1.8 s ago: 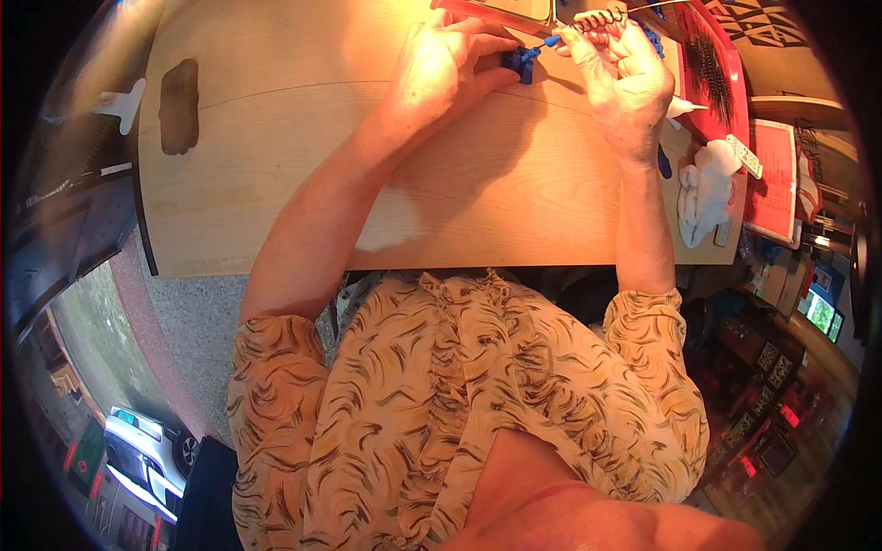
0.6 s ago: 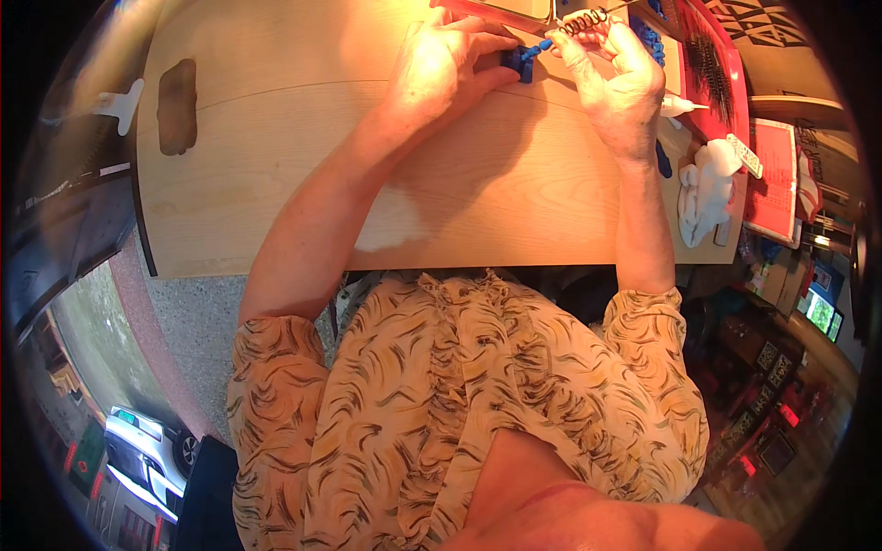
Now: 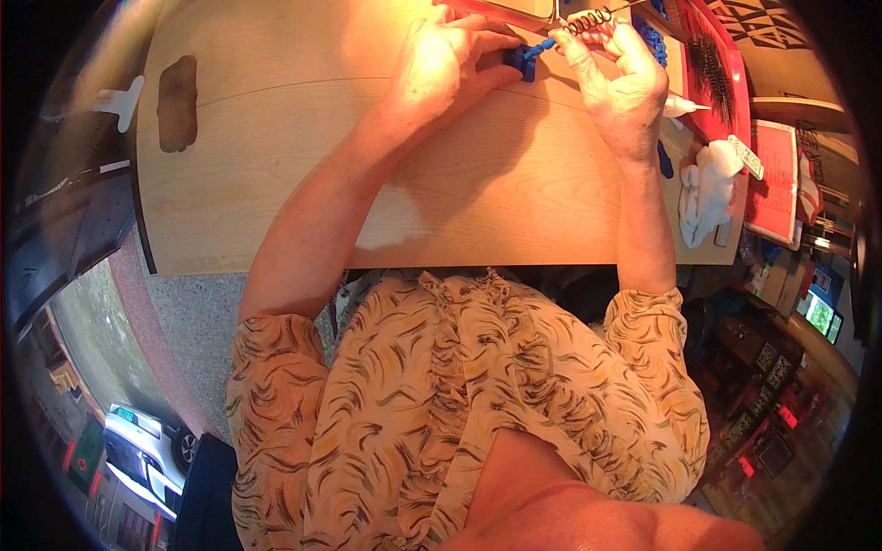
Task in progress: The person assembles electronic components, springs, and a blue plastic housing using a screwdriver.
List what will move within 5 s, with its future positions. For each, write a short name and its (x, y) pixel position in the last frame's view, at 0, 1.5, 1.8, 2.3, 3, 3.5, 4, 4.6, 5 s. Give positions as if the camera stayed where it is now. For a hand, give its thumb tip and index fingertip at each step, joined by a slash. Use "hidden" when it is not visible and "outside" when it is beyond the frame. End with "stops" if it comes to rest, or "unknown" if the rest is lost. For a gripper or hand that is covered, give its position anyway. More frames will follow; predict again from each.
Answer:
left hand: (518, 79)/(516, 46) (515, 65)/(524, 44) (519, 68)/(527, 49) (517, 60)/(523, 42) (520, 69)/(527, 49) (514, 74)/(514, 44) (520, 70)/(517, 40) (512, 61)/(515, 36) (521, 73)/(518, 44)
right hand: (564, 41)/(571, 26) (560, 44)/(567, 22) (557, 45)/(564, 25) (557, 45)/(565, 25) (558, 50)/(564, 29) (561, 46)/(578, 24) (551, 49)/(559, 41) stops

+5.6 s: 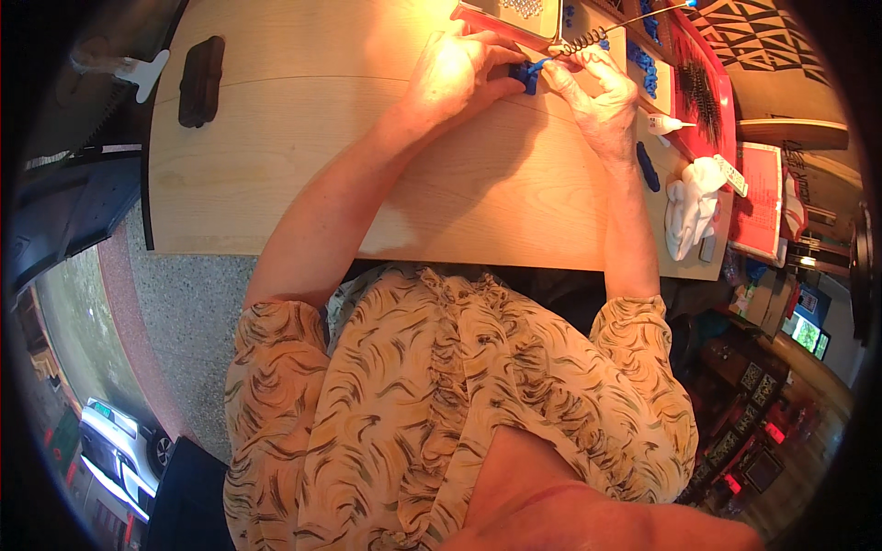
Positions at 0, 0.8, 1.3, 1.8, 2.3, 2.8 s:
left hand: (515, 86)/(518, 59) (517, 66)/(524, 40) (523, 88)/(519, 41) (519, 90)/(522, 61) (515, 79)/(516, 45) (522, 87)/(524, 56)
right hand: (551, 68)/(557, 56) (552, 68)/(559, 60) (549, 69)/(558, 61) (547, 70)/(559, 56) (586, 37)/(585, 20) (587, 36)/(586, 25)

